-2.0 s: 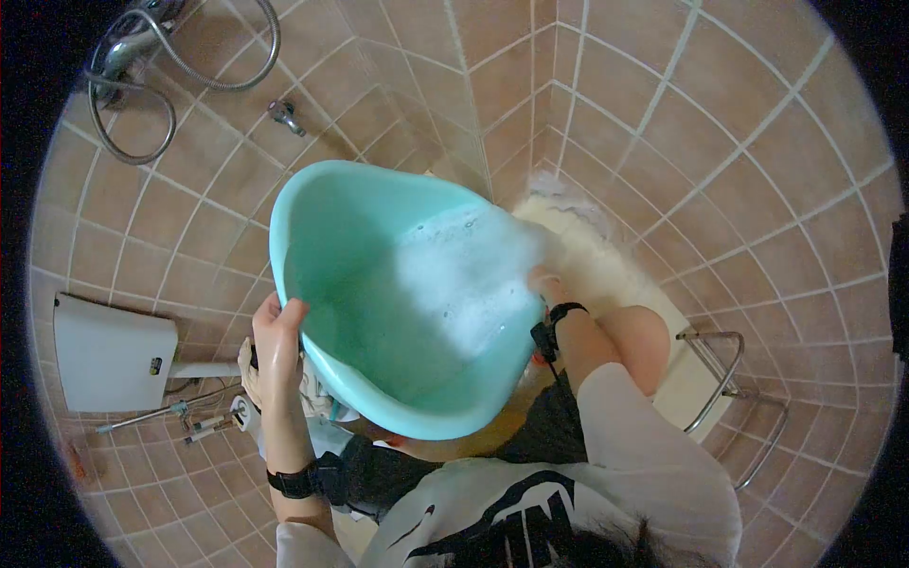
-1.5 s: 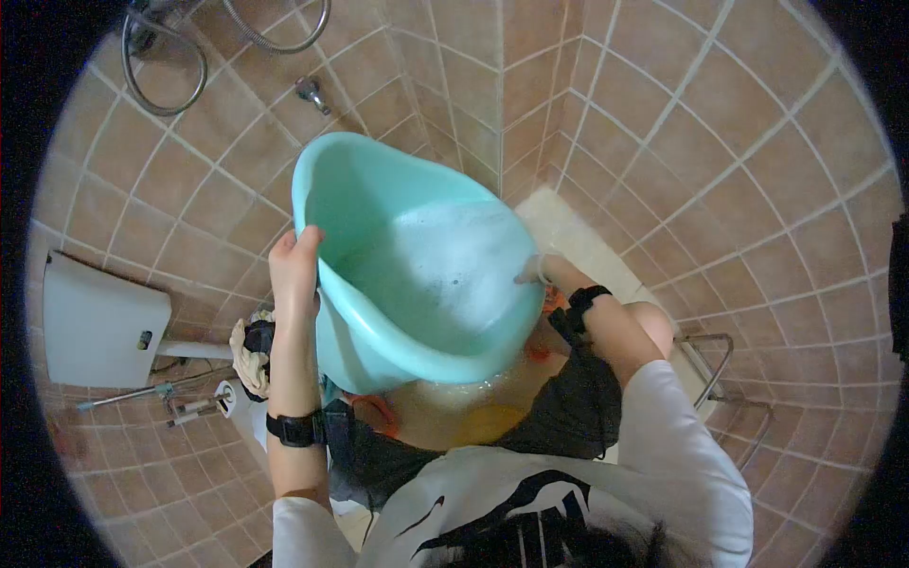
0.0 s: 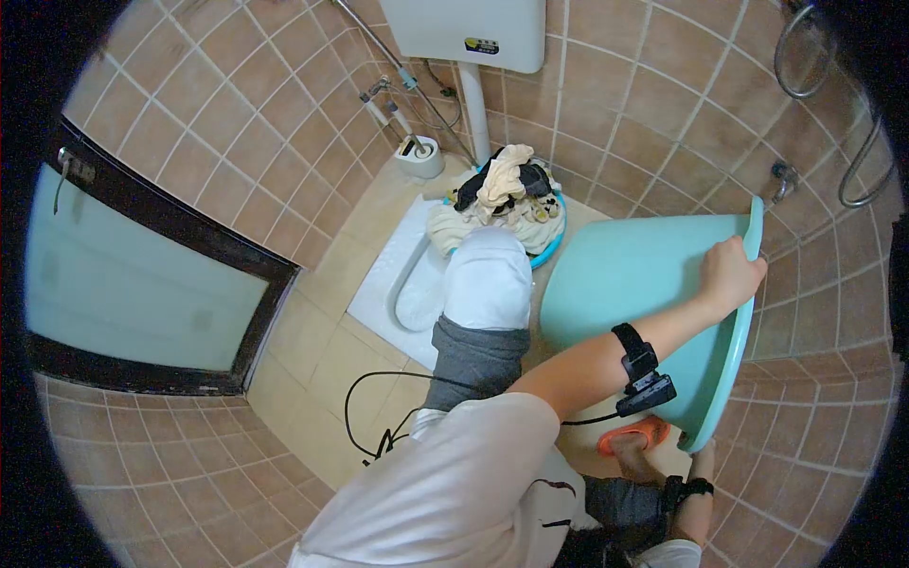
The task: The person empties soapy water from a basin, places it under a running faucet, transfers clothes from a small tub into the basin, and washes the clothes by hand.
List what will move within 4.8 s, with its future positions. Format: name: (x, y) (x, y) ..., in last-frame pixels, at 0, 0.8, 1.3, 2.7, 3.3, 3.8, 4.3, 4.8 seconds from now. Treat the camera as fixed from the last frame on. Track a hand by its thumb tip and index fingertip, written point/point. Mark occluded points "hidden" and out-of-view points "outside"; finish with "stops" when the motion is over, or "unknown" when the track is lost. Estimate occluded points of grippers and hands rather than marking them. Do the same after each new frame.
large turquoise plastic basin: (653, 310) (663, 313) (673, 306) (669, 327) (666, 326) (663, 324) (659, 317) (657, 317)
left hand: (756, 258)/(740, 257) (770, 268)/(757, 283) (774, 269)/(758, 286) (732, 256)/(742, 285) (737, 262)/(741, 305) (724, 242)/(735, 272) (706, 225)/(724, 253) (703, 221)/(721, 252)
right hand: (703, 416)/(692, 417) (745, 390)/(733, 388) (757, 389)/(769, 366) (784, 274)/(786, 276) (785, 270)/(787, 275) (782, 250)/(781, 257) (770, 237)/(773, 240) (769, 232)/(769, 233)

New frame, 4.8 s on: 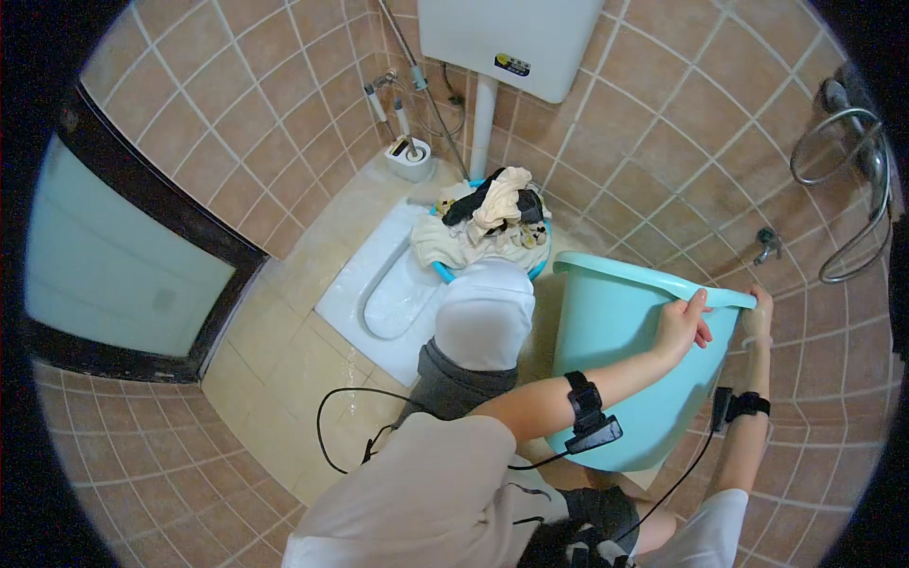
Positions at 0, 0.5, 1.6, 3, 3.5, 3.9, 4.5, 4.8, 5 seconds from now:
large turquoise plastic basin: (639, 358) (635, 355) (621, 339) (626, 339) (624, 326) (660, 359) (634, 383) (619, 381) (617, 372)
left hand: (702, 286)/(709, 312) (603, 221)/(592, 233) (554, 223)/(552, 240) (556, 226)/(554, 241) (557, 227)/(556, 242) (603, 268)/(597, 283) (564, 313)/(559, 322) (540, 336)/(538, 339) (537, 346)/(529, 348)
right hand: (747, 292)/(747, 294) (740, 277)/(738, 281) (711, 241)/(711, 243) (711, 236)/(710, 239) (709, 329)/(728, 308) (712, 413)/(718, 413) (681, 309)/(693, 302) (664, 305)/(685, 302) (658, 309)/(677, 301)

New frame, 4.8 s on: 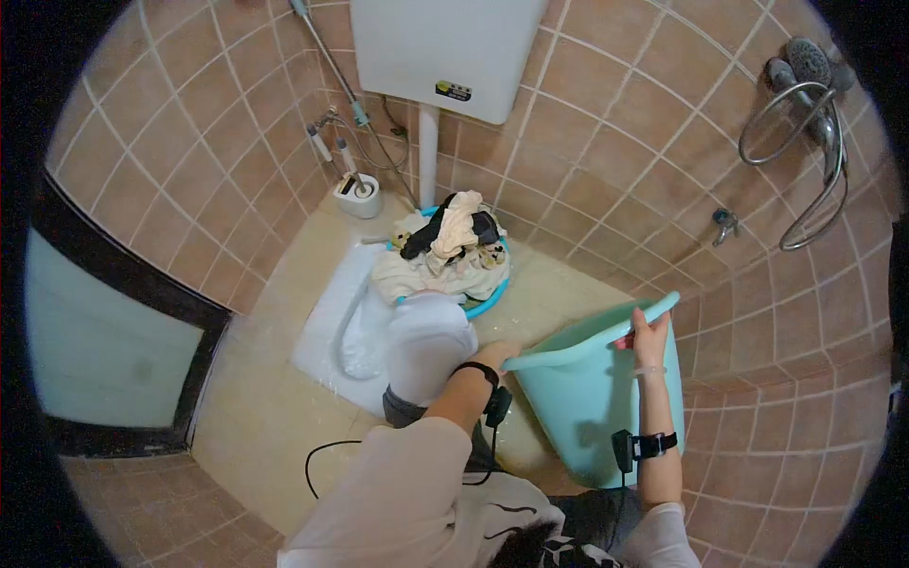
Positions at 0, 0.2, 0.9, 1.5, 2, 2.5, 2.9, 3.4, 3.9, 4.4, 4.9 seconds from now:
large turquoise plastic basin: (602, 386) (598, 378) (599, 395) (632, 400) (658, 399) (650, 379) (656, 333) (675, 339) (672, 338) (641, 326) (665, 341)
left hand: (516, 356)/(515, 359) (515, 365)/(508, 369) (474, 386)/(470, 383) (469, 375)/(463, 376) (507, 400)/(520, 393) (557, 321)/(550, 318) (595, 268)/(593, 239) (740, 238)/(738, 231) (747, 233)/(740, 225) (595, 356)/(581, 350) (602, 319)/(602, 318)
right hand: (635, 308)/(654, 300) (629, 314)/(647, 302) (616, 309)/(632, 294) (600, 293)/(632, 274) (650, 313)/(682, 296) (698, 424)/(704, 416) (652, 424)/(639, 426) (686, 384)/(684, 381) (685, 382)/(682, 380) (678, 379)/(689, 380) (679, 399)/(673, 394)

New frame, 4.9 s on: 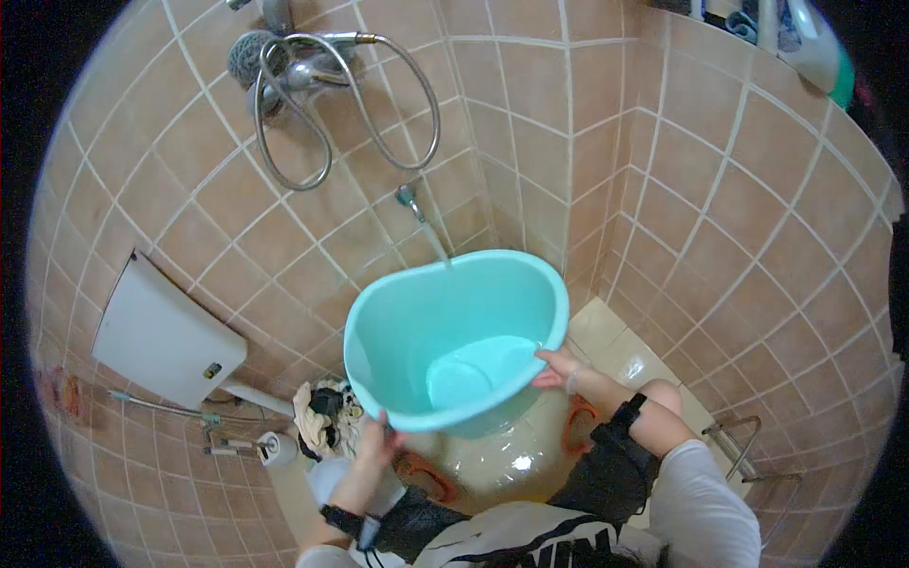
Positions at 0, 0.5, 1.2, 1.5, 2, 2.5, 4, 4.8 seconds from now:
large turquoise plastic basin: (456, 344) (460, 348) (467, 345) (465, 346) (457, 366) (452, 366) (476, 365) (467, 415)
left hand: (383, 403)/(391, 396) (358, 380)/(364, 381) (453, 381)/(471, 387) (436, 387)/(456, 390) (345, 359)/(364, 358) (377, 400)/(402, 392) (380, 341)/(403, 336) (510, 277)/(514, 288)
right hand: (536, 349)/(537, 345) (563, 323)/(560, 326) (506, 400)/(492, 397) (571, 343)/(559, 343) (486, 386)/(483, 378) (537, 359)/(517, 362) (590, 352)/(578, 352) (577, 426)/(577, 422)

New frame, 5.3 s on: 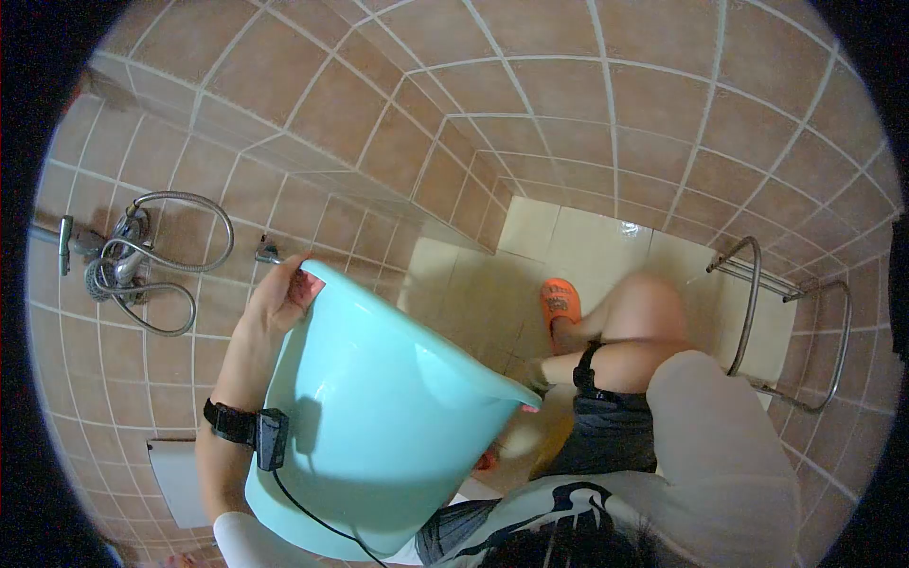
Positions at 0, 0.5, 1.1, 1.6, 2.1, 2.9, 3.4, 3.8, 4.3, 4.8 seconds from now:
large turquoise plastic basin: (381, 412) (374, 406) (407, 333) (404, 315) stops
small cream garment: (334, 465) (334, 465) (334, 465) (334, 465) (328, 460) (302, 429) (323, 387) (400, 320) (411, 319) (411, 319)
bunch of black and dark grey socks: (344, 444) (344, 444) (344, 444) (344, 444) (344, 444) (344, 444) (344, 444) (346, 462) (336, 459) (278, 449)
left hand: (304, 249)/(308, 260) (234, 285)/(247, 290) (359, 425)/(362, 409) (354, 392)/(363, 387) (341, 468)/(329, 467) (235, 439)/(248, 429) (257, 420)/(270, 406) (314, 467)/(314, 465) (323, 475)/(318, 476) (262, 476)/(258, 459)
right hand: (536, 370)/(536, 363) (502, 353)/(501, 344) (462, 290)/(457, 271) (454, 288)/(448, 268) (360, 384)/(347, 353) (273, 431)/(273, 420) (284, 415)/(276, 392) (342, 341)/(326, 311) (333, 418)/(333, 401) (267, 450)/(278, 446)

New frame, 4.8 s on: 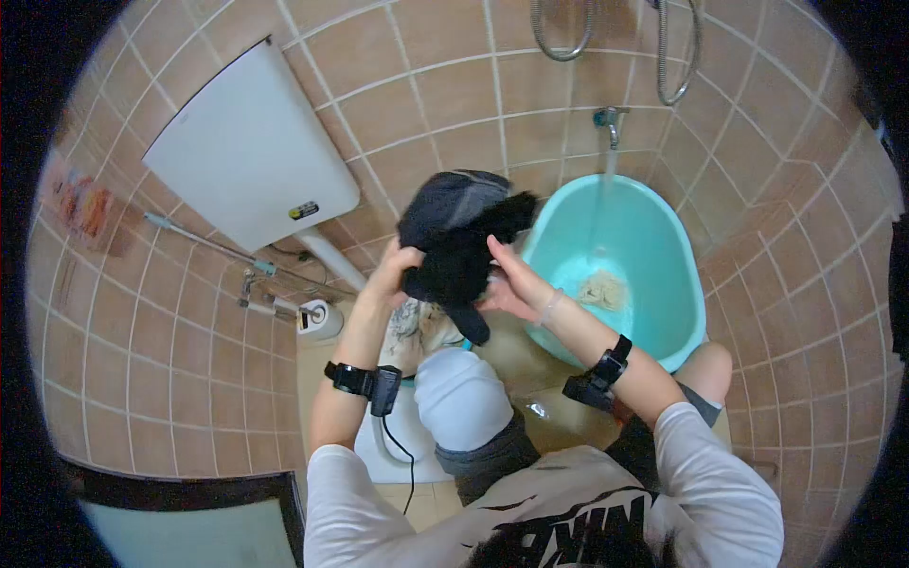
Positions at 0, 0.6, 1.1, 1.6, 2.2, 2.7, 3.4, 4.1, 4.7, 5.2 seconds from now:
bunch of black and dark grey socks: (459, 244) (615, 303) (566, 311) stops
bunch of grey, white and beige clothes: hidden hidden (402, 286) (421, 253) (648, 133) (710, 174) (492, 301) stops
white garment with green and black print: (442, 299) (442, 299) (442, 299) (442, 299) (442, 299) (433, 291) (473, 252) (507, 281) stops
salmon-pink garment with red trim: hidden hidden hidden hidden (393, 310) (393, 310) (393, 310) (414, 305) (515, 248) (554, 284)
left hand: (426, 251)/(436, 226) (494, 250)/(489, 238) (414, 313)/(391, 300) (426, 260)/(416, 241) (432, 232)/(426, 208) (434, 290)/(415, 274) (446, 254)/(435, 236) (400, 295)/(395, 294) (424, 269)/(421, 263) (405, 308)/(404, 305)
right hand: (489, 241)/(470, 244) (647, 280)/(652, 268) (585, 300)/(584, 291) (509, 261)/(505, 263) (704, 118)/(668, 105) (739, 169)/(726, 162) (489, 227)/(475, 229) (610, 249)/(609, 246) (572, 223)/(573, 216) (605, 247)/(614, 216)

